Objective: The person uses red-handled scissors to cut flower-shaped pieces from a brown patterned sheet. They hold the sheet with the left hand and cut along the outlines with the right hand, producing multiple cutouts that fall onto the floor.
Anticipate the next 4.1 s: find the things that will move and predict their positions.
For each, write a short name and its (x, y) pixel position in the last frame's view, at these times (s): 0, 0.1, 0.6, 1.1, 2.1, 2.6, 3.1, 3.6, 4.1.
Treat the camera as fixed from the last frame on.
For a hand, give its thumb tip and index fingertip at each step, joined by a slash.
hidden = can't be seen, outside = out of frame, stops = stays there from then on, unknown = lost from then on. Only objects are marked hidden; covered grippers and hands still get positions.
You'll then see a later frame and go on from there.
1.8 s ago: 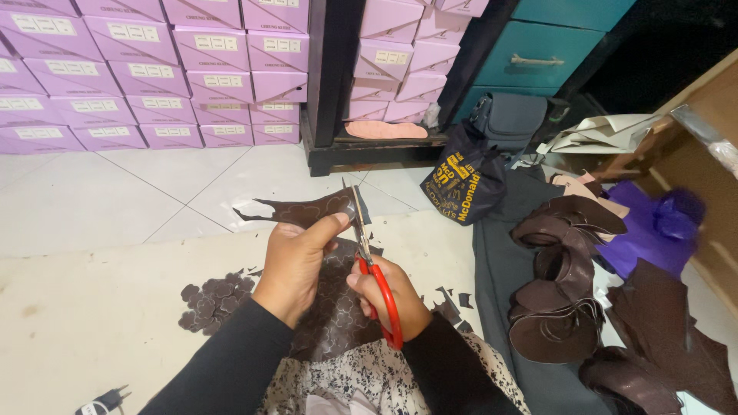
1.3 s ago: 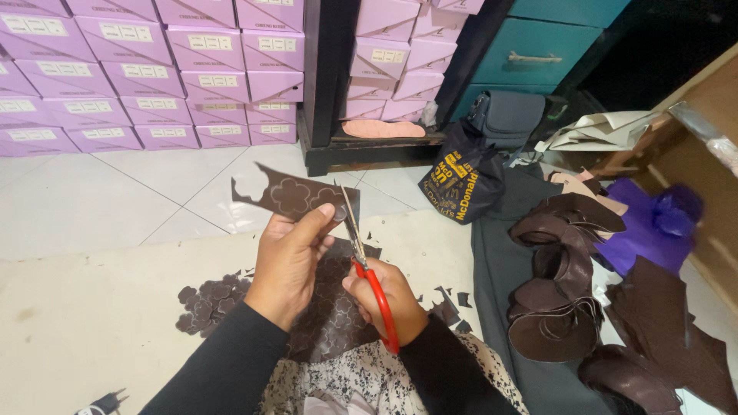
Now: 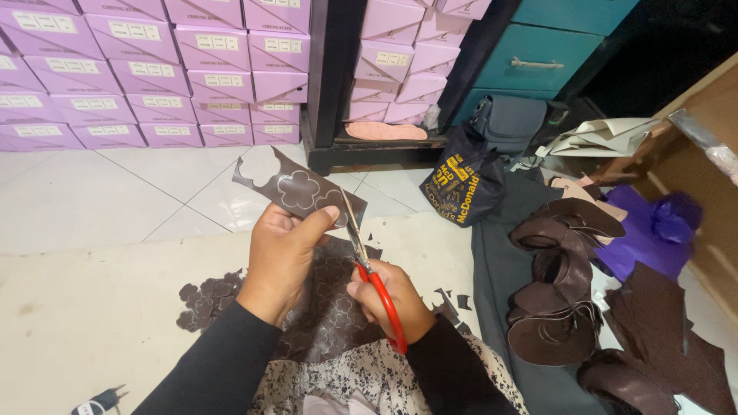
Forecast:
brown strip with flower outlines: (304, 193) (306, 195) (304, 205) (301, 206) (328, 225) (333, 224) (327, 220) (303, 211) (291, 202)
left hand: (330, 210)/(324, 203) (335, 215)/(328, 202) (335, 222)/(336, 212) (337, 221)/(340, 215) (349, 220)/(355, 247) (354, 220)/(359, 254) (347, 216)/(354, 237) (331, 211)/(331, 216) (329, 208)/(329, 214)
right hand: (352, 287)/(359, 293) (351, 290)/(360, 294) (356, 296)/(362, 297) (354, 295)/(356, 294) (355, 277)/(358, 282) (357, 274)/(358, 278) (357, 273)/(359, 278) (351, 277)/(358, 286) (347, 282)/(354, 290)

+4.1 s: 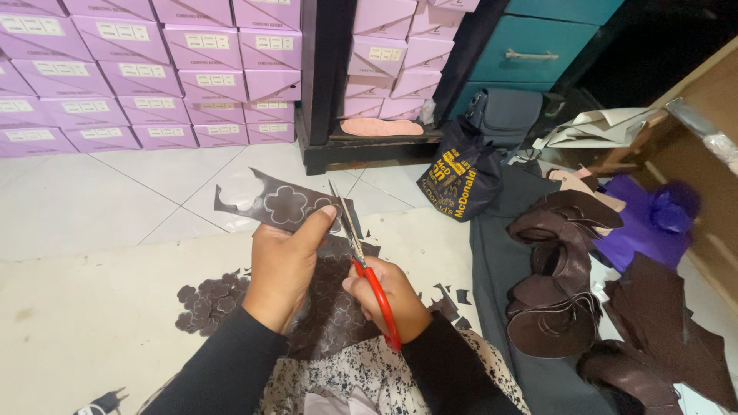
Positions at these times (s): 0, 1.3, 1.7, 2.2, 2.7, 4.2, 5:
brown strip with flower outlines: (291, 205) (300, 202) (297, 197) (300, 187) (304, 190) (315, 189) (310, 194)
left hand: (329, 210)/(329, 216) (339, 210)/(341, 234) (333, 213)/(340, 222) (326, 216)/(323, 209) (329, 220)/(327, 210) (323, 225)/(317, 204) (325, 230)/(325, 217)

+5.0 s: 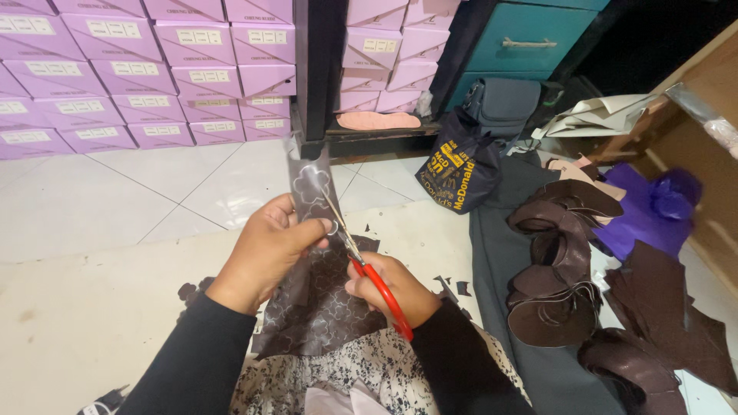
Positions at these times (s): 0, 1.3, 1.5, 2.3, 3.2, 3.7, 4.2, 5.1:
red-handled scissors: (360, 262) (367, 254) (366, 254) (365, 256) (364, 258) (363, 259) (367, 258) (374, 251)
brown strip with flower outlines: (312, 188) (315, 192) (315, 191) (316, 194) (311, 190) (311, 188) (314, 189) (347, 173)
left hand: (328, 224)/(327, 210) (336, 210)/(340, 213) (337, 211)/(341, 213) (336, 219)/(338, 221) (331, 211)/(336, 216) (328, 214)/(334, 216) (331, 213)/(336, 217) (332, 206)/(332, 203)
right hand: (350, 286)/(362, 287) (355, 272)/(360, 279) (354, 272)/(359, 279) (353, 278)/(359, 280) (350, 277)/(359, 281) (353, 279)/(361, 285) (356, 278)/(366, 284) (362, 268)/(368, 277)

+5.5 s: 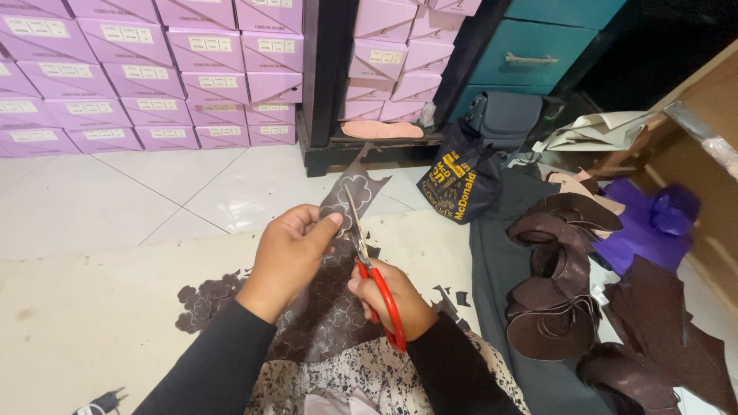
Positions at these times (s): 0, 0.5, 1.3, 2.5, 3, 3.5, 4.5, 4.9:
brown strip with flower outlines: (354, 194) (357, 191) (359, 201) (355, 217) (359, 211) (363, 208) (364, 203) (364, 198)
left hand: (338, 216)/(341, 225) (340, 214)/(343, 221) (338, 226)/(343, 231) (330, 234)/(332, 242) (329, 230)/(331, 229) (337, 230)/(337, 227) (348, 230)/(343, 227) (355, 226)/(352, 230)

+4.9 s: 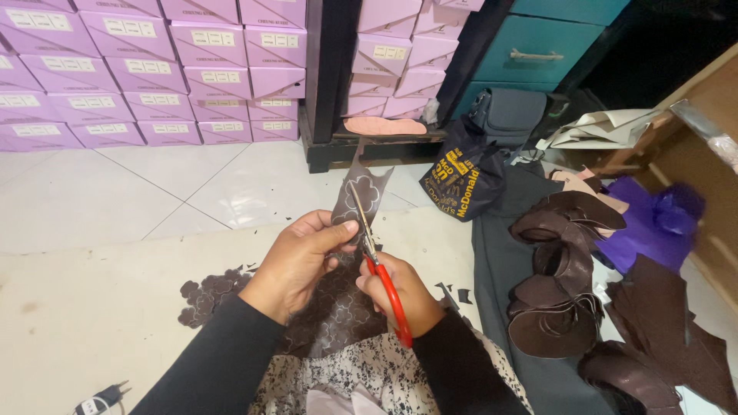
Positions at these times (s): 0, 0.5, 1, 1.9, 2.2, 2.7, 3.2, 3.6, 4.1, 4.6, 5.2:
brown strip with flower outlines: (361, 195) (362, 194) (363, 198) (364, 210) (365, 225) (361, 232) (370, 222) (367, 236) stops
left hand: (352, 224)/(348, 227) (349, 225)/(349, 224) (341, 224)/(344, 227) (336, 222)/(334, 221) (336, 230)/(336, 232) (331, 232)/(333, 233) (337, 227)/(343, 233) (337, 234)/(335, 246) (336, 228)/(340, 238) (332, 230)/(341, 235) (336, 224)/(344, 235)
right hand: (360, 280)/(366, 284) (364, 282)/(370, 287) (365, 284)/(371, 291) (363, 286)/(370, 294) (359, 293)/(369, 298) (361, 294)/(367, 299) (359, 284)/(366, 293) (356, 289)/(362, 296) (359, 289)/(365, 296) (352, 294)/(358, 295) (354, 292)/(357, 298)

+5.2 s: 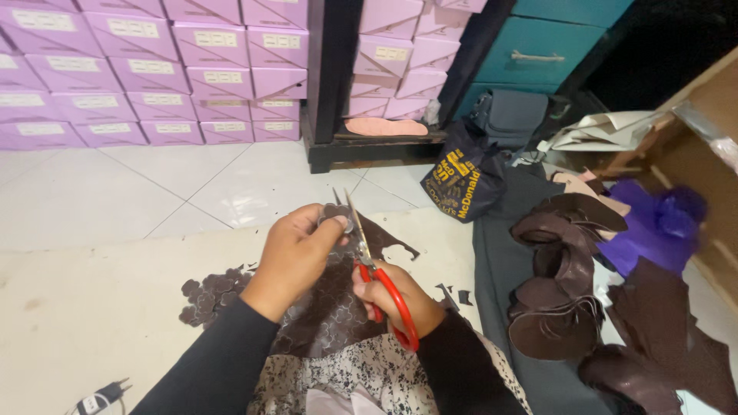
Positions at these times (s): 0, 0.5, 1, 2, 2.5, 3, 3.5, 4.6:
red-handled scissors: (368, 264) (378, 256) (364, 220) (348, 247) (346, 246) (344, 247) (345, 248) (357, 245)
brown strip with flower outlines: (369, 233) (374, 226) (360, 193) (347, 217) (341, 215) (338, 211) (335, 212) (342, 213)
left hand: (342, 219)/(349, 230) (348, 215)/(351, 228) (332, 185)/(341, 190) (318, 205)/(327, 211) (311, 205)/(323, 208) (308, 202)/(318, 206) (305, 204)/(317, 208) (323, 215)/(331, 214)
right hand: (360, 286)/(362, 292) (370, 274)/(374, 285) (358, 239)/(363, 252) (340, 267)/(345, 273) (338, 265)/(345, 272) (337, 268)/(344, 275) (338, 267)/(345, 274) (349, 264)/(355, 270)

